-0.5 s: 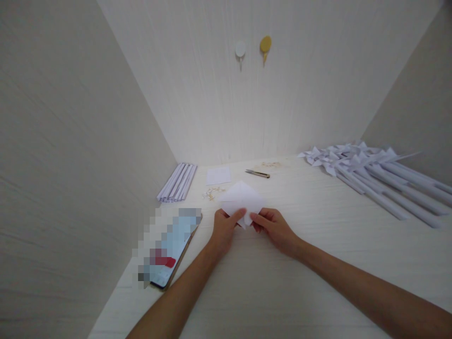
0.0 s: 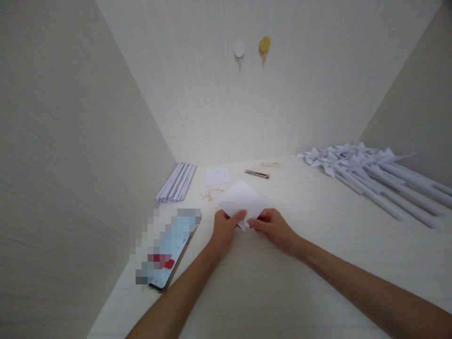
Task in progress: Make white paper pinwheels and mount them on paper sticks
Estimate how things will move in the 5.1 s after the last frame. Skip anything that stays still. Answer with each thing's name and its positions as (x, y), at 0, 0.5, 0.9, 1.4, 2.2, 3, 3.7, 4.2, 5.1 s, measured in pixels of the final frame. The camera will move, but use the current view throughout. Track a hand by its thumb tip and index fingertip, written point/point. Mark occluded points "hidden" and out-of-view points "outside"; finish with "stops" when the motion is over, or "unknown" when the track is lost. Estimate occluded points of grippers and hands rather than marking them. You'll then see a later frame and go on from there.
white paper square for pinwheel: (242, 203) (241, 203) (235, 200) (239, 202) (241, 199) (240, 204) (240, 204) (235, 203) (230, 199)
left hand: (247, 210)/(245, 212) (246, 210)/(244, 211) (239, 205)/(237, 208) (245, 209)/(243, 208) (236, 202)/(237, 205) (246, 210)/(243, 199) (246, 211)/(243, 200) (241, 207)/(236, 201) (236, 203)/(233, 199)
right hand: (246, 222)/(250, 228) (245, 225)/(248, 231) (245, 231)/(248, 232) (244, 225)/(244, 226) (252, 213)/(257, 218) (246, 222)/(250, 228) (245, 228)/(247, 232) (246, 227)/(248, 229) (246, 225)/(250, 222)

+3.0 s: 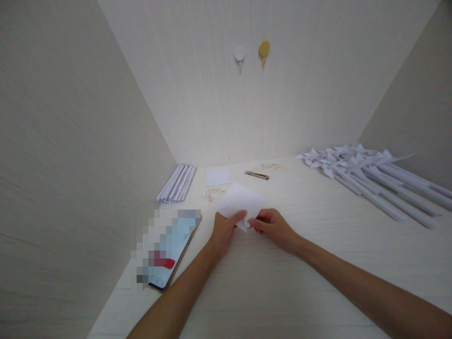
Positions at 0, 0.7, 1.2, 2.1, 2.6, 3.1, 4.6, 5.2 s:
white paper square for pinwheel: (240, 204) (240, 205) (235, 203) (230, 200) (238, 203) (245, 207) (249, 218) (239, 206)
left hand: (247, 211)/(243, 200) (247, 211)/(244, 201) (242, 208)/(237, 202) (237, 204)/(233, 200) (238, 204)/(237, 202) (246, 209)/(244, 210) (247, 217)/(247, 214) (240, 207)/(239, 205)
right hand: (246, 222)/(251, 228) (246, 228)/(247, 232) (247, 227)/(249, 230) (247, 225)/(251, 223) (249, 220)/(247, 219) (251, 212)/(254, 214) (255, 211)/(256, 209) (248, 223)/(248, 219)

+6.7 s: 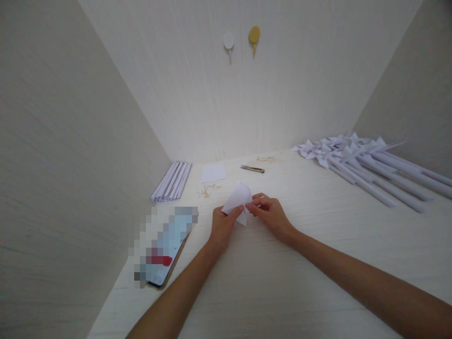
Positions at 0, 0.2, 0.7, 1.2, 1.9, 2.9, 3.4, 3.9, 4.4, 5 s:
white paper square for pinwheel: (239, 201) (240, 201) (240, 204) (238, 217) (239, 211) (239, 204) (241, 204) (242, 203) (244, 204) (245, 211)
left hand: (243, 207)/(243, 210) (243, 207)/(243, 210) (244, 210)/(244, 213) (240, 217)/(237, 220) (238, 209)/(237, 212) (241, 205)/(242, 206) (243, 207)/(244, 206) (245, 209)/(246, 208) (243, 205)/(242, 206) (242, 209)/(246, 208)
right hand: (246, 206)/(248, 212) (246, 206)/(248, 212) (246, 207)/(249, 213) (245, 217)/(251, 223) (248, 211)/(248, 206) (247, 206)/(247, 211) (248, 207)/(249, 213) (248, 208)/(250, 214) (245, 209)/(254, 195) (249, 212)/(253, 190)

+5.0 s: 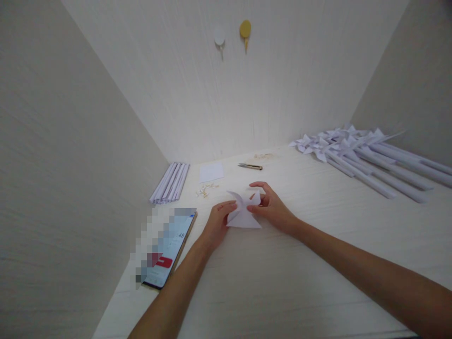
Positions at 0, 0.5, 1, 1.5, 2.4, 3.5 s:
white paper square for pinwheel: (244, 209) (247, 217) (238, 208) (236, 202) (240, 199) (241, 199)
left hand: (240, 207)/(244, 206) (245, 216)/(245, 220) (237, 205)/(237, 210) (235, 202)/(235, 207) (241, 205)/(242, 208) (243, 206)/(245, 205)
right hand: (248, 210)/(251, 188) (249, 216)/(245, 191) (250, 206)/(253, 189) (244, 211)/(244, 214) (246, 203)/(249, 210) (246, 204)/(248, 210)

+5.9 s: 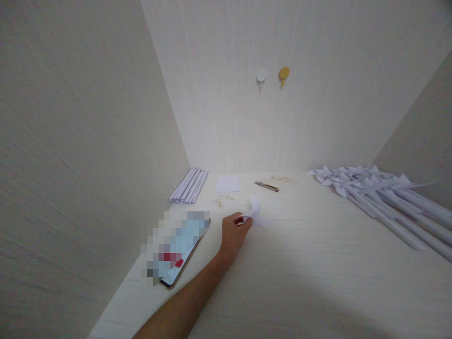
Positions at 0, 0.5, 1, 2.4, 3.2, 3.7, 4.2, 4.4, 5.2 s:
white paper square for pinwheel: (254, 215) (254, 214) (253, 213) (267, 226) (266, 240) (263, 238) (263, 237) (262, 236) (249, 210)
small wooden pin: hidden hidden hidden hidden hidden hidden hidden (227, 192) (266, 208)
left hand: (252, 220)/(253, 222) (252, 220)/(253, 222) (251, 218)/(251, 224) (261, 227)/(264, 230) (260, 242)/(264, 237) (258, 240)/(263, 235) (259, 239)/(262, 234) (259, 236)/(262, 233) (247, 214)/(246, 222)

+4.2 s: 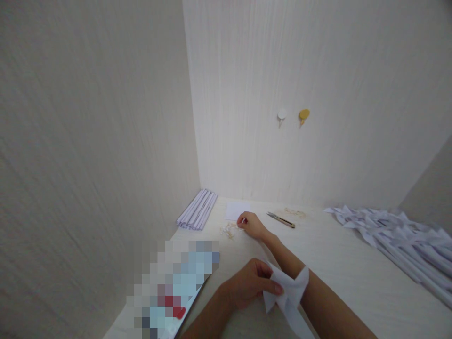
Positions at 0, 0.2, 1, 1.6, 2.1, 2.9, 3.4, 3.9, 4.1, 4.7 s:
white paper square for pinwheel: (288, 294) (287, 291) (268, 251) (274, 255) (274, 254) (275, 259) (276, 253) (277, 255) (275, 252) (275, 256)
small wooden pin: hidden (239, 222) (287, 251) (277, 263) (277, 263) (276, 267) hidden hidden hidden hidden
left hand: (283, 296)/(285, 289) (283, 291)/(285, 286) (266, 256)/(263, 266) (271, 262)/(271, 268) (271, 263)/(273, 269) (273, 263)/(274, 272) (275, 262)/(277, 267) (276, 263)/(278, 269) (275, 262)/(275, 269) (274, 263)/(271, 273)
right hand: (239, 225)/(237, 226) (241, 221)/(239, 222) (293, 255)/(289, 253) (283, 266)/(278, 272) (284, 262)/(282, 272) (281, 266)/(281, 278) (283, 267)/(279, 272) (282, 265)/(280, 272) (283, 266)/(280, 272) (280, 266)/(282, 279)

